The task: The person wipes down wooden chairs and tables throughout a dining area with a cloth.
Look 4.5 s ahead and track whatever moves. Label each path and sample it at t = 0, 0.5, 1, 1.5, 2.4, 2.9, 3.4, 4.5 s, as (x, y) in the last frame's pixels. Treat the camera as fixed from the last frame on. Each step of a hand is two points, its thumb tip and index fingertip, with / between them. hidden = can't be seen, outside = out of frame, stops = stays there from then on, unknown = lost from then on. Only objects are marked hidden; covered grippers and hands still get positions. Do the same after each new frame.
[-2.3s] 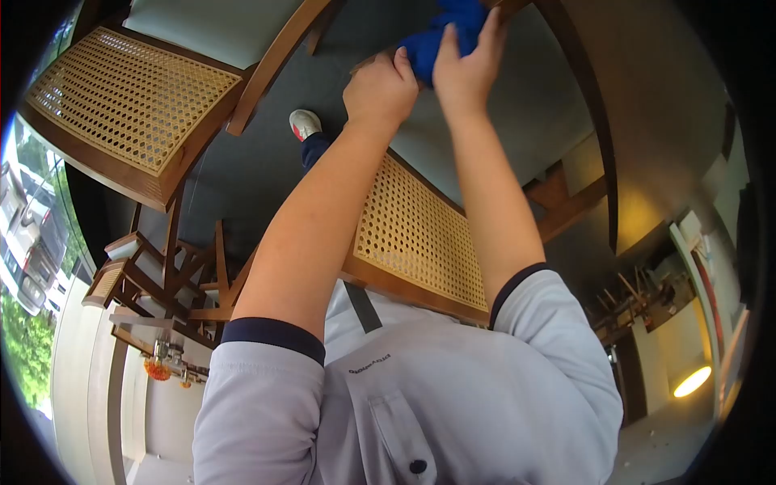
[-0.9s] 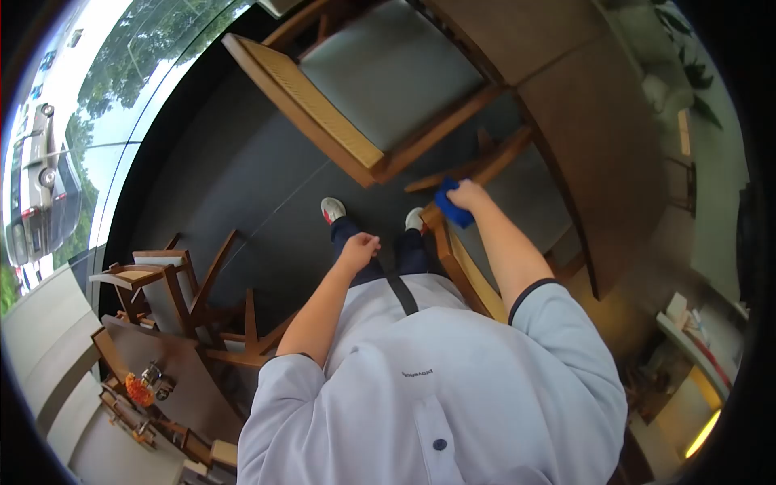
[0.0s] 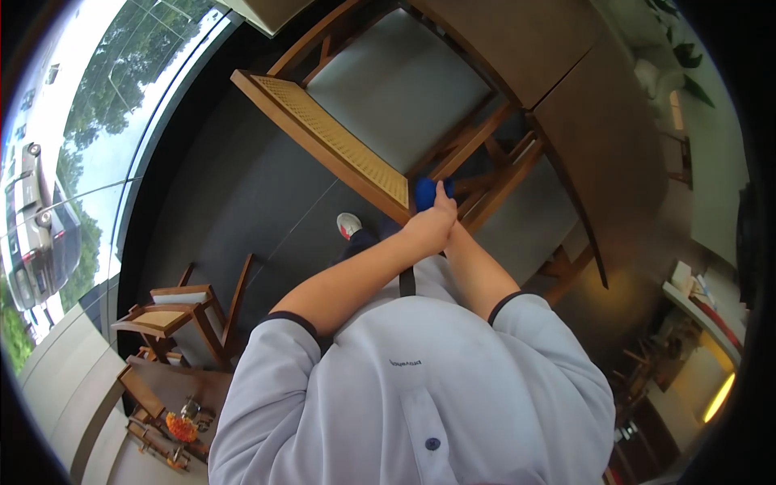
blue cleaning cloth: (428, 193) (456, 165) (480, 140) (474, 139) (515, 120) (453, 161) (461, 178) (296, 149)
left hand: (447, 227)/(454, 210) (438, 194)/(433, 179) (465, 162)/(468, 140) (473, 161)/(466, 132) (506, 125)/(510, 107) (449, 176)/(444, 152) (452, 220)/(455, 185) (310, 172)/(303, 156)
right hand: (437, 180)/(438, 195) (452, 176)/(441, 178) (492, 140)/(491, 139) (489, 134)/(468, 141) (520, 116)/(508, 108) (462, 159)/(448, 158) (470, 182)/(454, 179) (285, 149)/(301, 123)

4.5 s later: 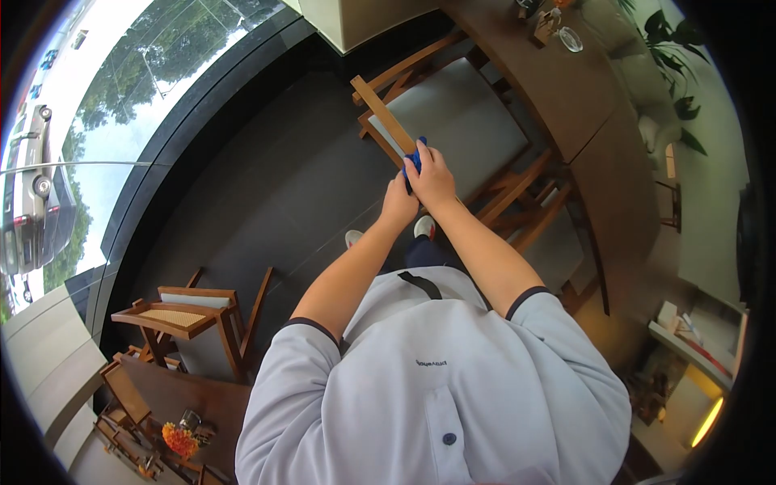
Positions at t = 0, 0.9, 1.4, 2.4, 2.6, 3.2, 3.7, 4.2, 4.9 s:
blue cleaning cloth: (412, 164) (458, 205) (367, 116) (353, 80) (352, 63) (393, 73) (381, 76) (416, 56) (449, 48)
left hand: (420, 187)/(411, 172) (465, 240)/(458, 217) (376, 132)/(369, 123) (349, 116)/(359, 110) (342, 92)/(347, 87) (379, 68)/(386, 63) (384, 76)/(374, 77) (416, 49)/(411, 51) (461, 33)/(461, 35)
right hand: (406, 162)/(423, 143) (453, 209)/(458, 187) (361, 100)/(378, 87) (347, 80)/(358, 59) (346, 62)/(359, 52) (397, 71)/(397, 83) (400, 68)/(389, 80) (432, 56)/(411, 62) (474, 37)/(465, 36)

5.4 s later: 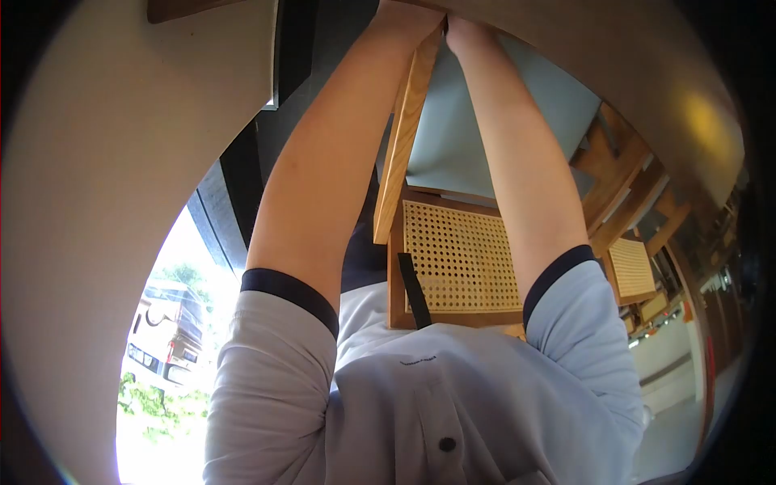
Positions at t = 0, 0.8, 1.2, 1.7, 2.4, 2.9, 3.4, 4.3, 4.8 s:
blue cleaning cloth: (420, 87) (393, 179) (391, 197) (393, 205) (362, 338) (318, 385) (329, 381) (376, 390) (376, 375)
left hand: outside (386, 185)/(376, 163) (376, 171)/(376, 158) (374, 186)/(378, 184) (350, 341)/(374, 325) (313, 397)/(318, 383) (326, 390)/(333, 375) (377, 393)/(380, 394) (375, 380)/(377, 371)
right hand: outside (408, 175)/(395, 176) (401, 161)/(389, 172) (401, 178)/(388, 186) (342, 340)/(362, 324) (303, 386)/(310, 375) (321, 384)/(328, 372) (368, 390)/(368, 383) (372, 379)/(377, 372)

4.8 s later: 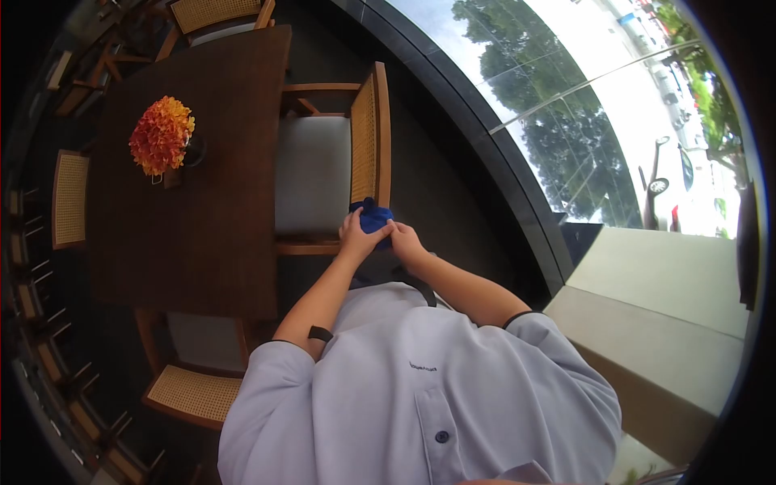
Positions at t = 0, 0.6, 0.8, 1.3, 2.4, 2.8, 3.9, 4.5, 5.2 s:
blue cleaning cloth: (373, 218) (386, 225) (385, 220) (389, 186) (370, 92) (369, 61) (335, 63) (335, 90) (301, 93)
left hand: (390, 227)/(357, 207) (389, 229)/(369, 210) (389, 226)/(369, 209) (393, 189)/(375, 173) (381, 103)/(368, 94) (378, 71)/(369, 65) (346, 63)/(323, 70) (344, 80)/(338, 88) (297, 83)/(296, 92)
right hand: (389, 220)/(381, 227) (408, 221)/(397, 225) (431, 223)/(421, 229) (474, 206)/(467, 203) (391, 110)/(373, 93) (391, 74)/(372, 59) (351, 56)/(339, 55) (349, 84)/(344, 84) (301, 88)/(294, 95)

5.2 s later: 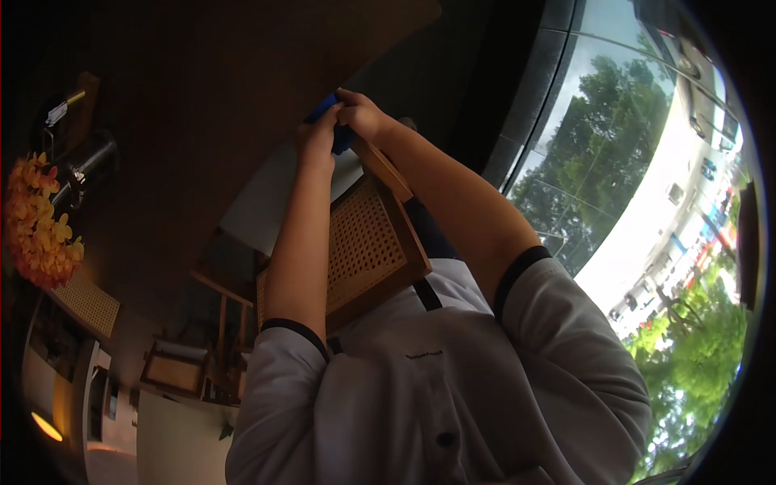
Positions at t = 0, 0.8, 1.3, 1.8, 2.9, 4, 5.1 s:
blue cleaning cloth: (330, 119) (345, 133) (354, 142) (404, 196) (294, 350) (220, 329) hidden
left hand: (338, 103)/(329, 101) (285, 81)/(281, 75) (363, 151)/(356, 142) (409, 223)/(389, 212) (288, 358)/(282, 345) (229, 325)/(223, 312) (182, 273)/(185, 257)
right hand: (336, 118)/(324, 99) (291, 70)/(283, 69) (365, 146)/(364, 130) (412, 208)/(404, 200) (298, 366)/(294, 356) (235, 346)/(231, 339) (174, 273)/(174, 255)

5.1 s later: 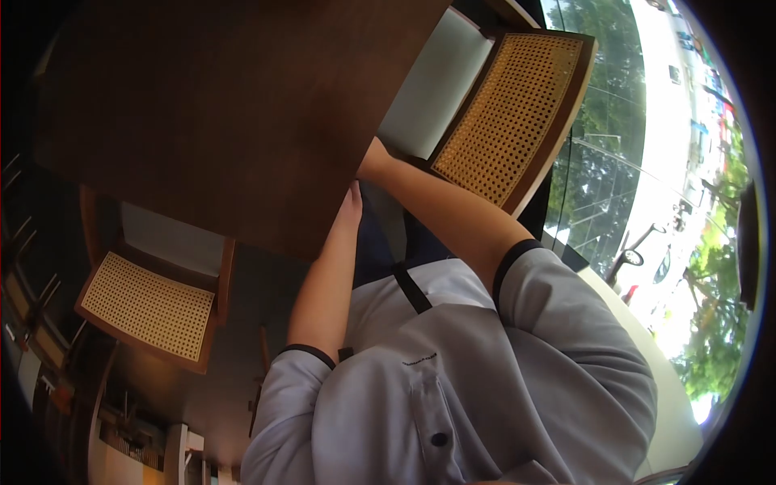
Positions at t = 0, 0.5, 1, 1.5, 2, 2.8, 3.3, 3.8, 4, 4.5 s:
blue cleaning cloth: hidden hidden (399, 178) (406, 178) (413, 179) (325, 307) (213, 304) (226, 298) (227, 296) (227, 284)
left hand: (336, 162)/(332, 149) (346, 155)/(330, 142) (424, 186)/(407, 177) (344, 162)/(329, 153) (430, 206)/(420, 194) (335, 321)/(318, 301) (218, 314)/(198, 304) (229, 310)/(213, 306) (232, 306)/(213, 295) (233, 299)/(227, 283)
right hand: (326, 158)/(323, 136) (324, 131)/(313, 129) (404, 165)/(411, 172) (322, 146)/(318, 134) (415, 185)/(422, 172) (328, 296)/(322, 292) (224, 307)/(228, 305) (225, 303)/(230, 294) (223, 300)/(224, 292) (237, 285)/(229, 276)

